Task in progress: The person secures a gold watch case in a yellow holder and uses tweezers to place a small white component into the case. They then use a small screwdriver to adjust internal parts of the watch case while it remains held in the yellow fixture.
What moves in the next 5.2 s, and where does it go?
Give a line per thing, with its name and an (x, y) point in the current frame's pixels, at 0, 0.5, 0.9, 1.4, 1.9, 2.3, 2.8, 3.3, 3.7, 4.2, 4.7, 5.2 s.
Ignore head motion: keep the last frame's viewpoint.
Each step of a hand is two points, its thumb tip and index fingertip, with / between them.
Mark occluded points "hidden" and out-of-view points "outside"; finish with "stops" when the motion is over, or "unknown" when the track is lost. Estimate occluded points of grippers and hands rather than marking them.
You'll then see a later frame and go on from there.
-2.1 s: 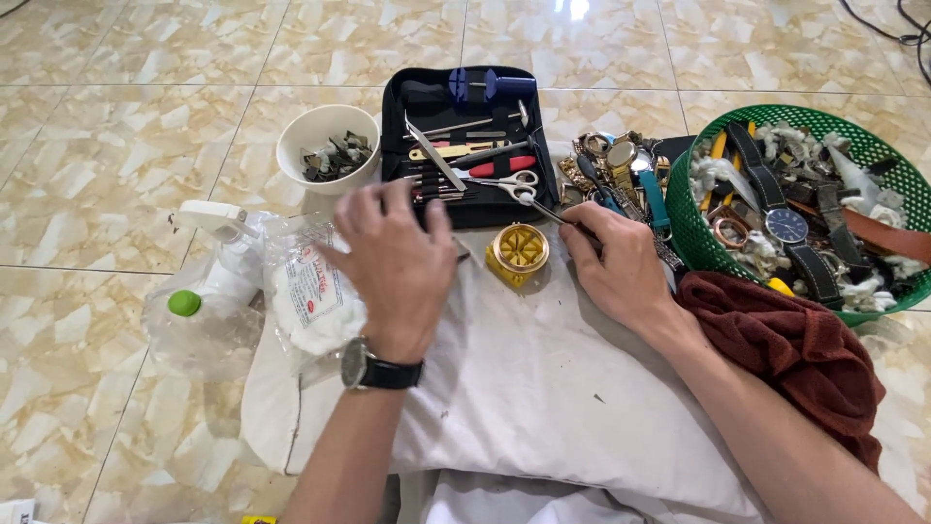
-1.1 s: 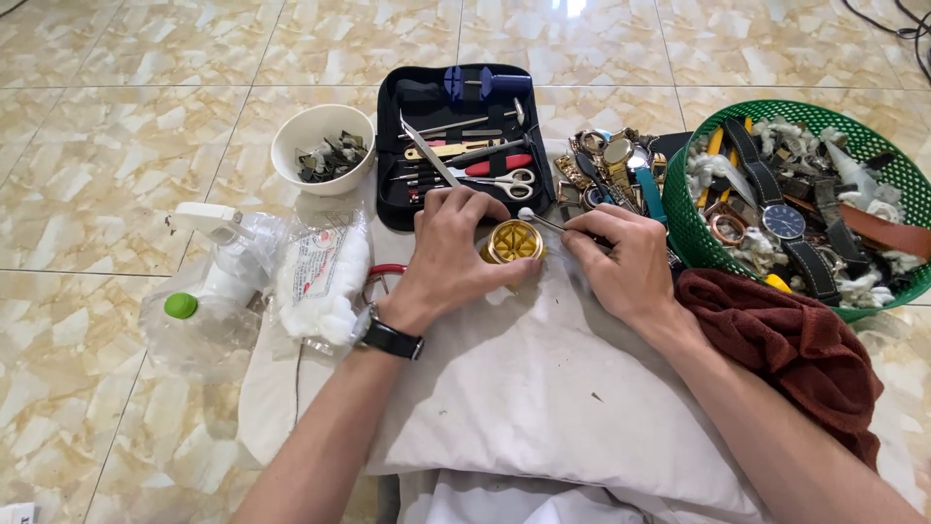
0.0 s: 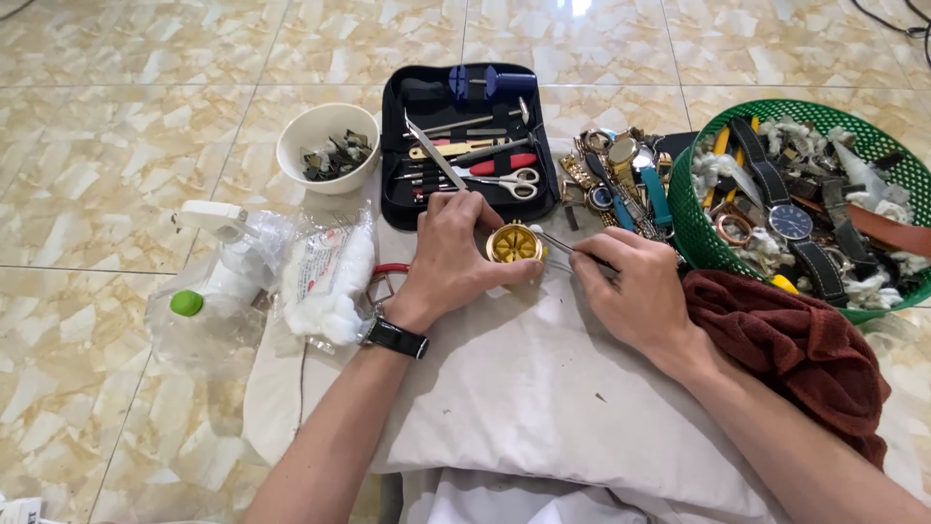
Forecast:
metal tweezers with cotton wad: (572, 250) (563, 241) stops
left hand: (535, 271)/(500, 232) (541, 262)/(490, 233) (542, 261)/(521, 218) (539, 259)/(519, 220) (539, 262)/(518, 219) (528, 265)/(501, 223) (535, 257)/(493, 228) (537, 252)/(481, 230) (541, 255)/(485, 229) (515, 259)/(503, 218) (522, 261)/(495, 228) (529, 258)/(485, 232)
right hand: (579, 251)/(571, 256) (570, 242)/(567, 247) (565, 243)/(561, 244) (567, 242)/(561, 240) (567, 241)/(560, 242) (568, 240)/(563, 245) (566, 238)/(565, 246) (562, 238)/(560, 250) (564, 242)/(563, 247) (563, 243)/(561, 250) (558, 238)/(556, 248) (563, 245)/(564, 253)

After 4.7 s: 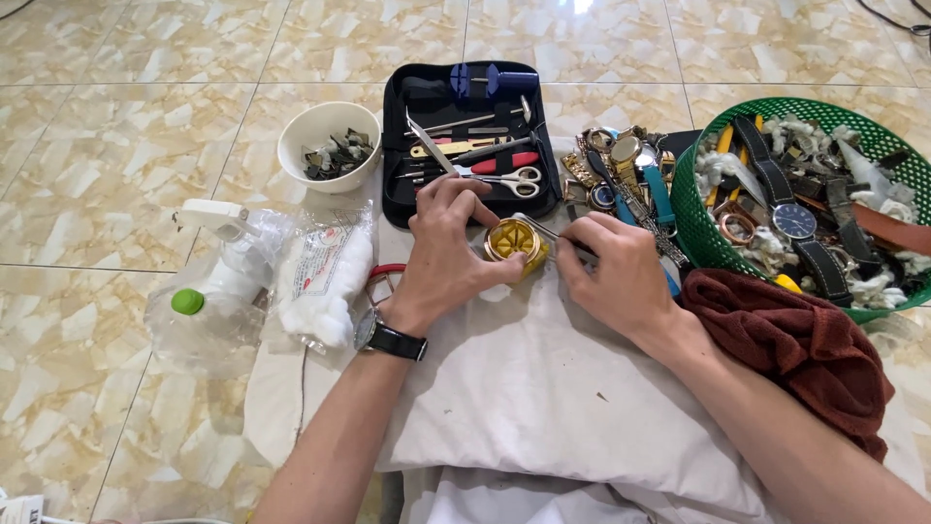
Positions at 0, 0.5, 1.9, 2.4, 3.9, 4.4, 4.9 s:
right hand: (561, 237)/(560, 247) (566, 244)/(567, 252) (576, 247)/(578, 258) (557, 243)/(559, 253) (566, 242)/(568, 252) stops

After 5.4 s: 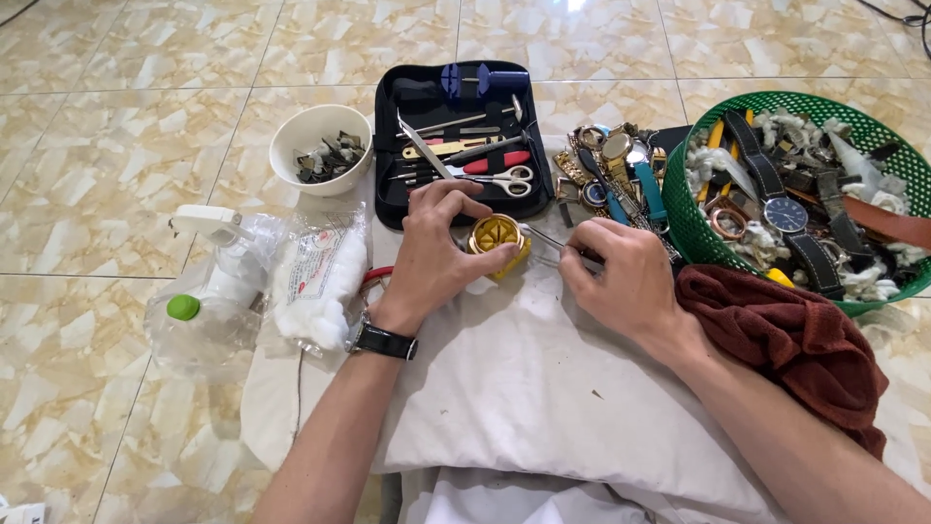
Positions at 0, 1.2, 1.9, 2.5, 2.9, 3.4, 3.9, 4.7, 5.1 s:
left hand: (515, 249)/(492, 214) (512, 257)/(502, 197) (504, 248)/(490, 208) (497, 254)/(496, 209) (487, 248)/(501, 208) (512, 251)/(489, 203) (510, 253)/(492, 209) (495, 256)/(499, 209) (490, 256)/(500, 211)
right hand: (569, 245)/(573, 257) (563, 242)/(564, 250) (561, 246)/(561, 258) (554, 248)/(561, 257) (556, 247)/(559, 254) (567, 239)/(556, 238) stops

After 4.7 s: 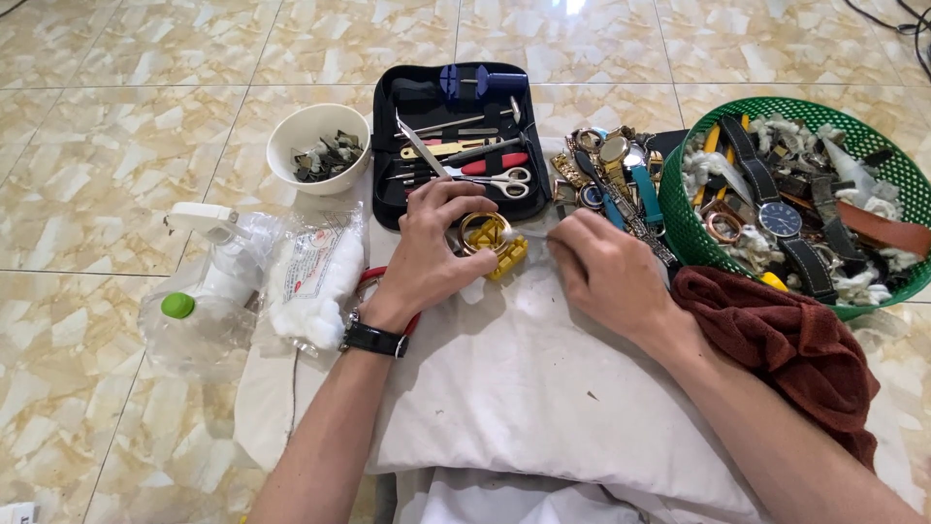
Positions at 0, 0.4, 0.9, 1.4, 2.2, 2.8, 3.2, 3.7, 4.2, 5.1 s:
left hand: (494, 258)/(499, 210) (489, 257)/(500, 212) (495, 260)/(499, 194) (504, 255)/(480, 215) (497, 261)/(487, 201) (499, 255)/(492, 213) (497, 256)/(496, 211) (499, 253)/(491, 192) (498, 243)/(492, 231) (509, 267)/(494, 214)

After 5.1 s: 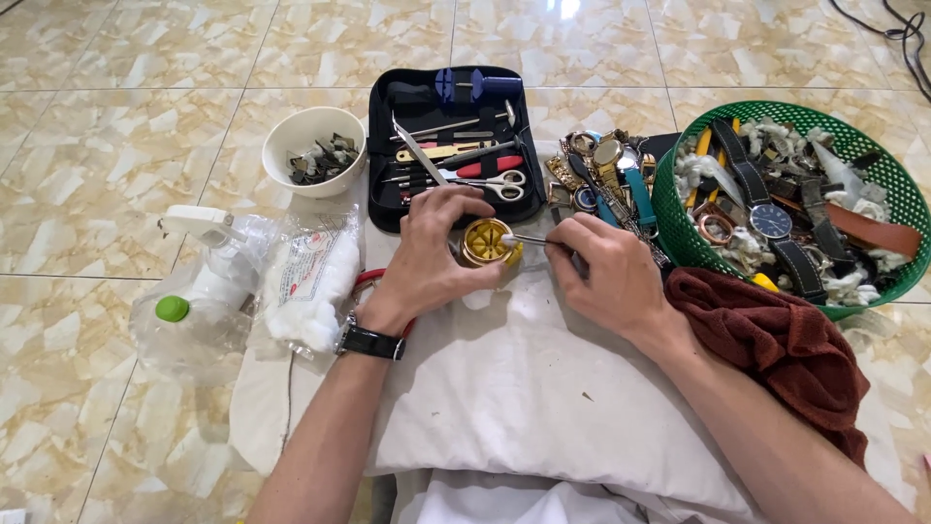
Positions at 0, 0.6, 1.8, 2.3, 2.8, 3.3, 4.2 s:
gold watch case: (487, 240) (492, 229) (488, 223) (493, 216) (493, 218) (500, 215) (503, 213)
metal tweezers with cotton wad: (545, 242) (552, 232) (540, 224) (550, 218) (549, 216) (555, 213) (535, 225)
left hand: (506, 268)/(492, 215) (504, 249)/(496, 211) (504, 226)/(509, 222) (492, 220)/(501, 219) (501, 226)/(502, 222) (492, 224)/(501, 222) (501, 235)/(504, 227)
right hand: (549, 248)/(549, 245) (558, 238)/(552, 236) (555, 227)/(543, 223) (560, 225)/(551, 219) (559, 223)/(550, 218) (565, 220)/(558, 212) (546, 228)/(539, 225)

